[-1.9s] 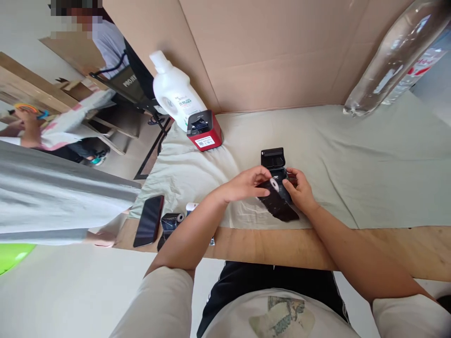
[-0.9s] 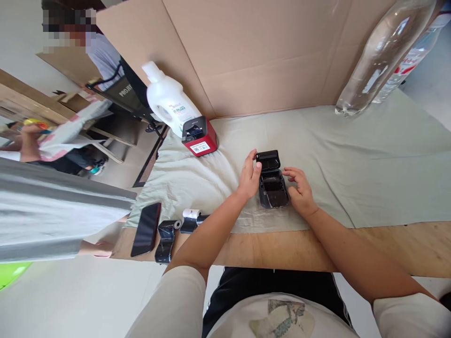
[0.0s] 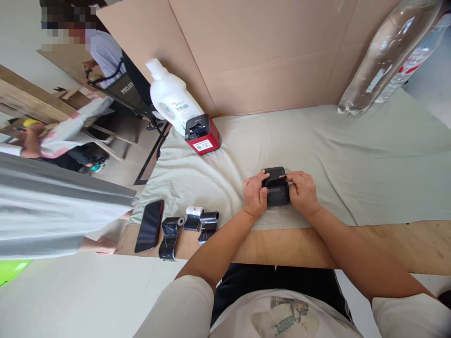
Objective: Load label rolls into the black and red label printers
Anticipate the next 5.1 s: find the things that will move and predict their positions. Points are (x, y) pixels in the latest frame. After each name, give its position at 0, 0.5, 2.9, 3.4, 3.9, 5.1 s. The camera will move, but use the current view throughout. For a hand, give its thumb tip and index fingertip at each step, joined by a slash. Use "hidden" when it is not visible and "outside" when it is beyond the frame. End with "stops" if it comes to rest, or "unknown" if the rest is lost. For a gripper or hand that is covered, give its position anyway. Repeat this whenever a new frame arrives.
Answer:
black label printer: (276, 187) (276, 188) (358, 130) stops
red label printer: (202, 135) (202, 135) hidden (277, 171) stops
left hand: (265, 188)/(269, 177) (274, 190)/(269, 176) unknown

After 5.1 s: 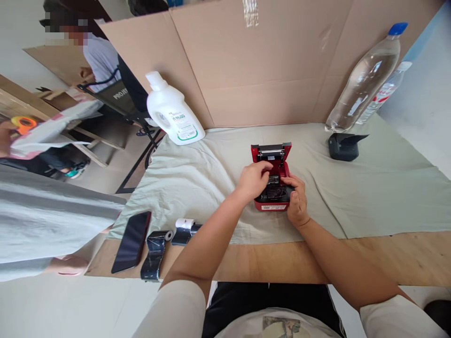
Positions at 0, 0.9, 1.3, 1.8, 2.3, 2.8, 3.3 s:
black label roll: (271, 185) (204, 206) (180, 217) (184, 215) stops
black label roll: (156, 252) (156, 252) (156, 252) (162, 266) (271, 187) (273, 185) (273, 184)
left hand: (269, 174)/(272, 171) (209, 194)/(215, 187) (177, 213)/(180, 201) (161, 263)/(169, 256) (270, 184)/(272, 176) (276, 180)/(274, 178) (263, 160)/(262, 144)
right hand: (294, 192)/(283, 182) (292, 192)/(285, 180) (291, 192)/(284, 182) (290, 191)/(284, 182) (285, 192)/(287, 177) (287, 192)/(279, 188) (275, 200)/(278, 195)

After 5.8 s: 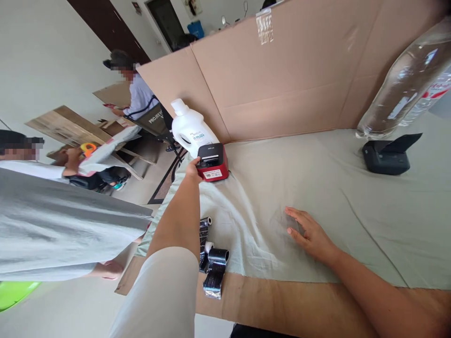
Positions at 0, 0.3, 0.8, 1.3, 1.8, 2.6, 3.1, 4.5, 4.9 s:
black label printer: (385, 158) (385, 158) (385, 158) (387, 154) (343, 176) (298, 221) stops
left hand: (201, 159)/(203, 159) (202, 166)/(199, 162) (280, 208)/(281, 205) (284, 209)/(285, 208) (285, 210)/(285, 206) (278, 209)/(282, 202) (279, 209)/(283, 198) (282, 219)/(284, 194) (282, 218)/(283, 194)
right hand: (289, 227)/(283, 212) (288, 229)/(282, 215) (291, 229)/(285, 223) (370, 161)/(424, 153) (340, 189)/(369, 170) (323, 229)/(312, 221) (308, 219)/(304, 199) (304, 220)/(308, 196) (305, 216)/(307, 198)

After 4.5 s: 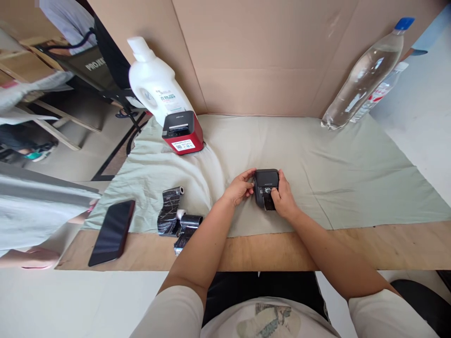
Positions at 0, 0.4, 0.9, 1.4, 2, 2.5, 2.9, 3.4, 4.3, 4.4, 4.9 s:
black label roll: hidden hidden hidden hidden (273, 185) (274, 183) (274, 185) (274, 185) (191, 198) (190, 199) (194, 193)
left hand: (255, 187)/(258, 167) (255, 186)/(257, 167) (255, 186)/(257, 169) (253, 182)/(257, 178) (267, 180)/(271, 181) (269, 180)/(269, 179) (270, 180)/(270, 178) (267, 183)/(271, 177) (192, 197)/(204, 189) (191, 198)/(202, 189) (169, 203)/(175, 193)
right hand: (272, 188)/(278, 169) (274, 185)/(277, 171) (272, 188)/(277, 171) (279, 179)/(279, 175) (279, 181)/(279, 170) (282, 179)/(281, 172) (285, 178)/(280, 173) (286, 178)/(280, 174) (284, 177)/(280, 174) stops

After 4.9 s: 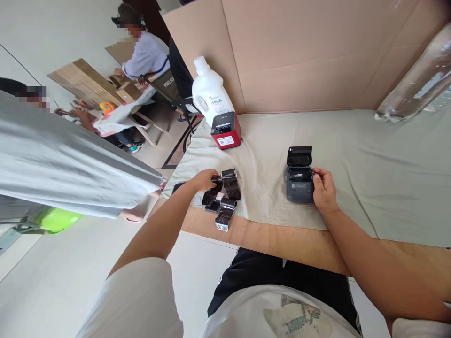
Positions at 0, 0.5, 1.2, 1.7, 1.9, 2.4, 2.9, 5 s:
black label printer: (300, 180) (299, 179) (299, 177) (301, 177) (303, 181) (301, 179) (298, 180) (395, 136)
red label printer: (226, 131) (226, 131) (226, 131) (226, 131) (226, 131) (226, 131) (226, 131) (242, 128)
black label roll: (212, 191) (282, 203) (302, 179) (299, 180) hidden hidden hidden hidden
left hand: (212, 186)/(217, 179) (284, 193)/(289, 187) (300, 176)/(301, 170) (297, 150)/(294, 142) (289, 161)/(292, 155) (288, 177)/(293, 171) (263, 167)/(274, 169) (227, 129)/(233, 128)
right hand: (315, 173)/(313, 170) (312, 174)/(312, 170) (315, 174)/(312, 170) (317, 172)/(314, 169) (324, 173)/(318, 167) (311, 178)/(303, 176) (284, 192)/(305, 169) unknown

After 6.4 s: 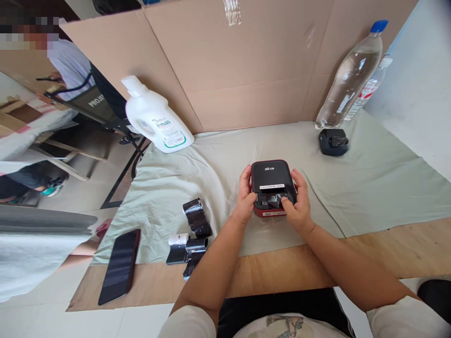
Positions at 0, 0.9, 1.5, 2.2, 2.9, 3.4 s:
black label roll: (197, 216) (197, 216) (197, 216) (197, 216) (209, 212) (272, 196)
black label roll: hidden (274, 187) (273, 186) (167, 234) (172, 244) (172, 244)
right hand: (284, 197)/(291, 173) (292, 196)/(287, 179) (292, 197)/(287, 181) (293, 197)/(287, 181) (291, 196)/(286, 182) (283, 199)/(293, 179)

